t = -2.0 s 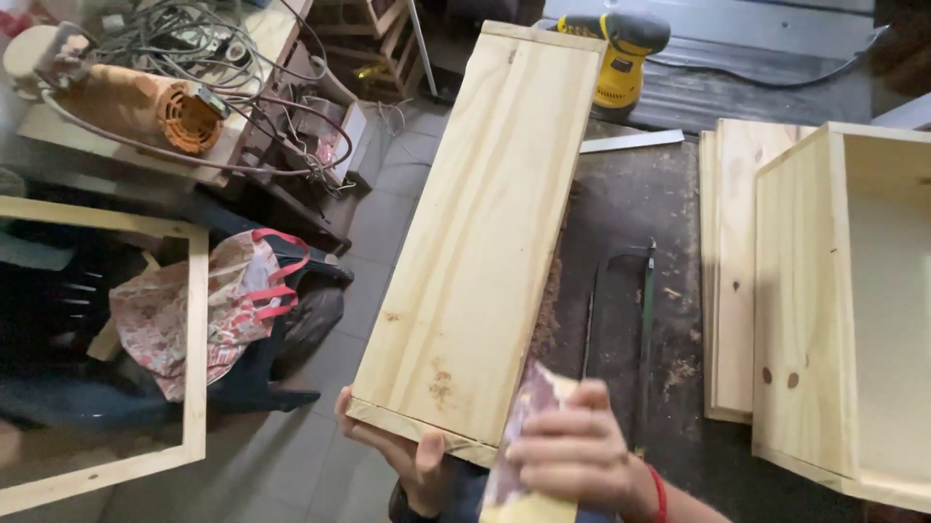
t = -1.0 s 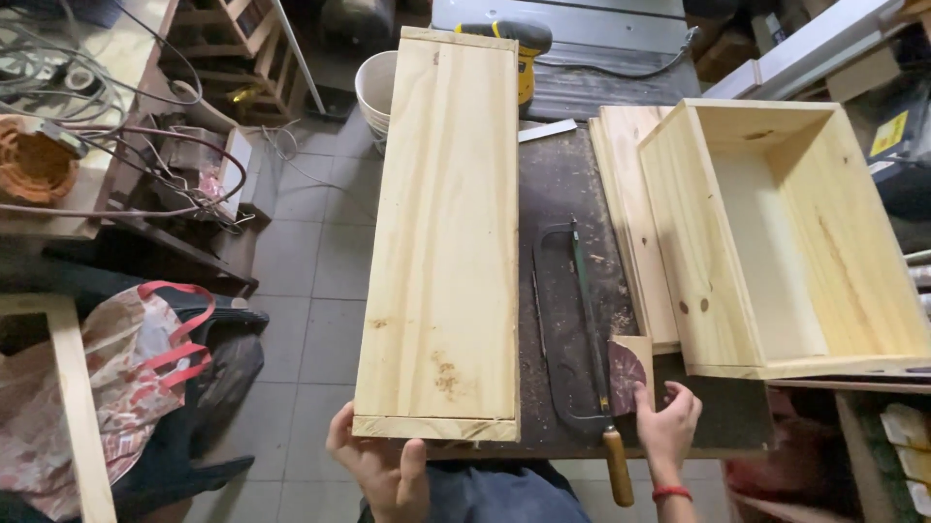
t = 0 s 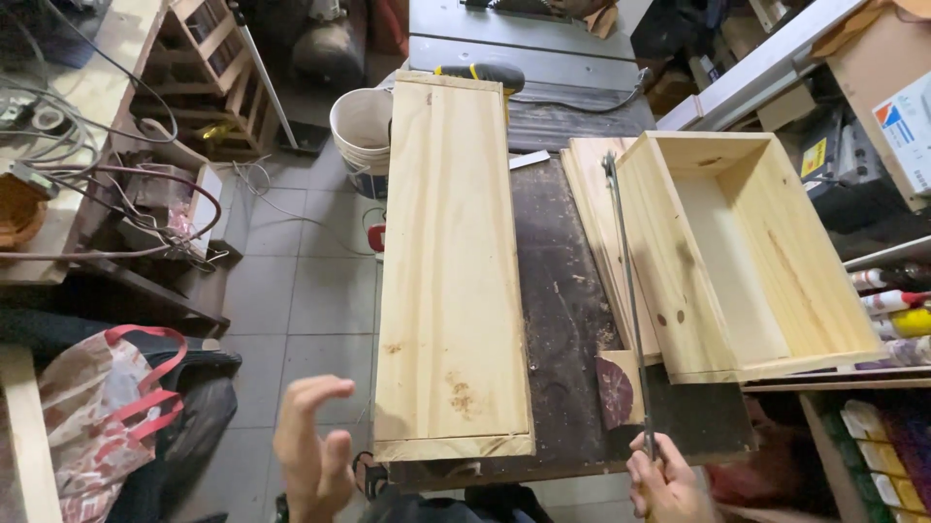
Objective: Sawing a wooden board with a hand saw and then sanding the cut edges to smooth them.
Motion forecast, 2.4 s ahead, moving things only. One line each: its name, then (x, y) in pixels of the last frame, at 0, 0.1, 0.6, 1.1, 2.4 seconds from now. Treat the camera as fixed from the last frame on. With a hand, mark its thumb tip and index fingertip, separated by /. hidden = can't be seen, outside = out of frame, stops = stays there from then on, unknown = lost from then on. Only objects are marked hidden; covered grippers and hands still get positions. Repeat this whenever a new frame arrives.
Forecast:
hacksaw with wooden handle: (633, 312) (618, 297) (483, 328) (518, 323) (531, 320)
left hand: (340, 424)/(352, 387) (331, 370)/(337, 334) (345, 182)/(308, 157) (404, 173)/(395, 182) (396, 202)/(388, 206)
right hand: (636, 449)/(630, 450) (642, 450)/(634, 444) (606, 416)/(603, 389) (651, 423)/(647, 387) (664, 412)/(663, 398)

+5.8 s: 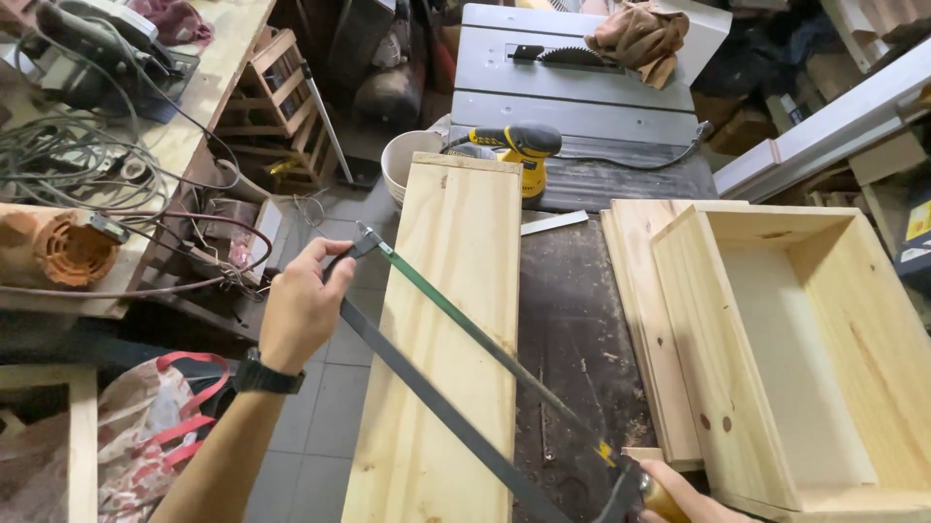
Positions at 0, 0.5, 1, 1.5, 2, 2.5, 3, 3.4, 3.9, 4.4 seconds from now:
hacksaw with wooden handle: (480, 389) (463, 392) (435, 280) (473, 390) (440, 338) (426, 314) (475, 383) (409, 317) (475, 369) (454, 330)
left hand: (348, 260)/(350, 257) (325, 265)/(330, 257) (305, 164)/(307, 161) (337, 264)/(343, 250) (303, 204)/(306, 199) (290, 191)/(299, 184) (326, 275)/(332, 263) (257, 208)/(267, 204) (328, 255)/(321, 285) (299, 232)/(296, 267)
right hand: (643, 522)/(632, 455) (633, 507)/(635, 453) (575, 366)/(578, 330) (656, 517)/(636, 448) (588, 450)/(589, 402) (570, 425)/(573, 388) (654, 487)/(649, 433) (562, 408)/(568, 367) (639, 466)/(643, 419) (618, 418)/(619, 396)

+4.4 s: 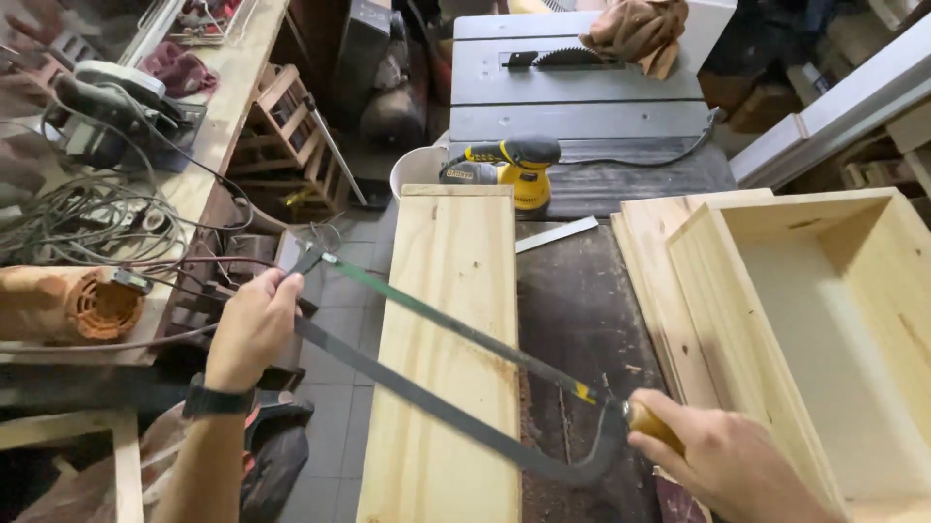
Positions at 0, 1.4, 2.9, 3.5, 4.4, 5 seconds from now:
hacksaw with wooden handle: (454, 363) (454, 388) (455, 349) (436, 355) (474, 386) (475, 396)
left hand: (293, 279)/(293, 313) (298, 290)/(311, 315) (303, 254)/(311, 274) (280, 255)/(300, 268) (316, 292)/(334, 300) (319, 293)/(337, 304)
right hand: (634, 444)/(635, 419) (635, 472)/(664, 465) (621, 427)/(654, 427) (599, 439)/(632, 442) (651, 475)/(684, 474) (660, 487)/(686, 481)

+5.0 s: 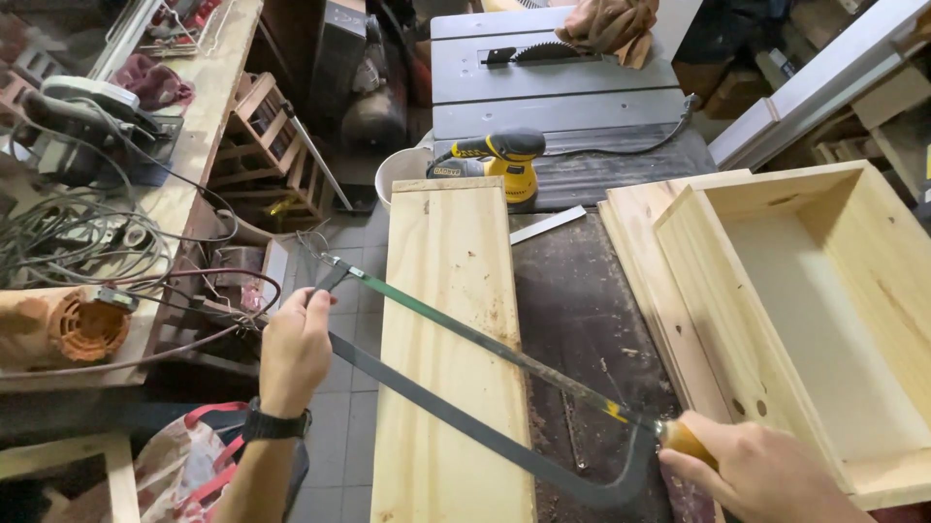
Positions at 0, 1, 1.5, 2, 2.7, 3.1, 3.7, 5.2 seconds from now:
hacksaw with wooden handle: (480, 385) (493, 395) (481, 382) (468, 372) (482, 379) (483, 377) (435, 335) (456, 348)
left hand: (318, 293)/(336, 303) (339, 279)/(336, 319) (335, 271)/(319, 314) (320, 263)/(314, 307) (333, 270)/(335, 299) (335, 269)/(342, 294) (295, 222)/(305, 246) (324, 224)/(330, 255)
right hand: (666, 460)/(690, 453) (675, 479)/(672, 425) (673, 465)/(670, 436) (653, 446)/(661, 433) (668, 464)/(677, 447) (670, 463)/(681, 443) (602, 421)/(618, 406) (628, 437)/(644, 425)

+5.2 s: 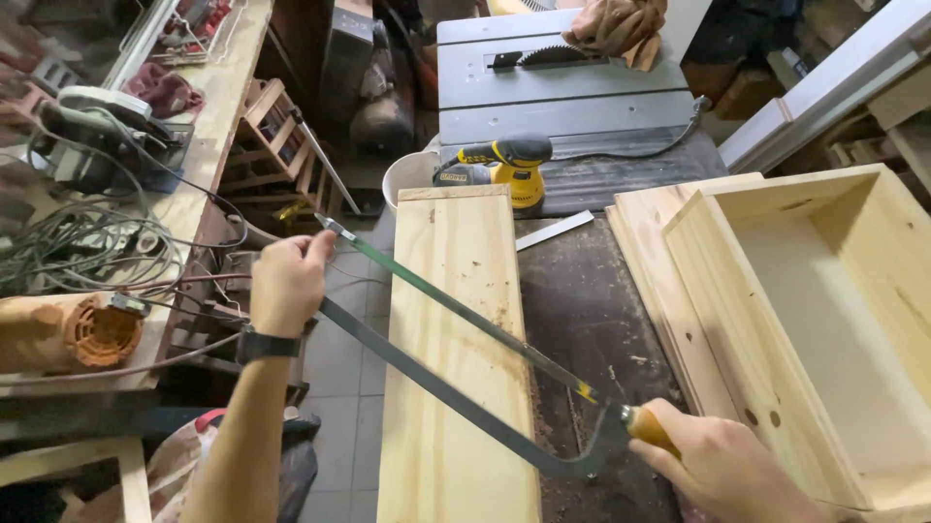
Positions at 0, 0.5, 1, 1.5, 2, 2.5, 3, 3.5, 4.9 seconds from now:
hacksaw with wooden handle: (463, 356) (512, 383) (485, 363) (489, 374) (486, 387) (478, 366) (521, 385) (531, 385) (478, 360)
left hand: (331, 232)/(337, 263) (374, 257)/(356, 300) (343, 244)/(332, 287) (342, 265)/(329, 312) (310, 316)/(308, 359) (303, 308)/(318, 327) (338, 307)/(332, 348) (348, 301)/(339, 341) (291, 284)/(304, 309)
right hand: (637, 446)/(654, 435) (682, 481)/(692, 468) (657, 454)/(677, 439) (678, 453)/(678, 411) (806, 390)/(786, 399) (775, 350)/(752, 375) (824, 385)/(798, 403) (846, 386)/(814, 410) (710, 368)/(721, 359)

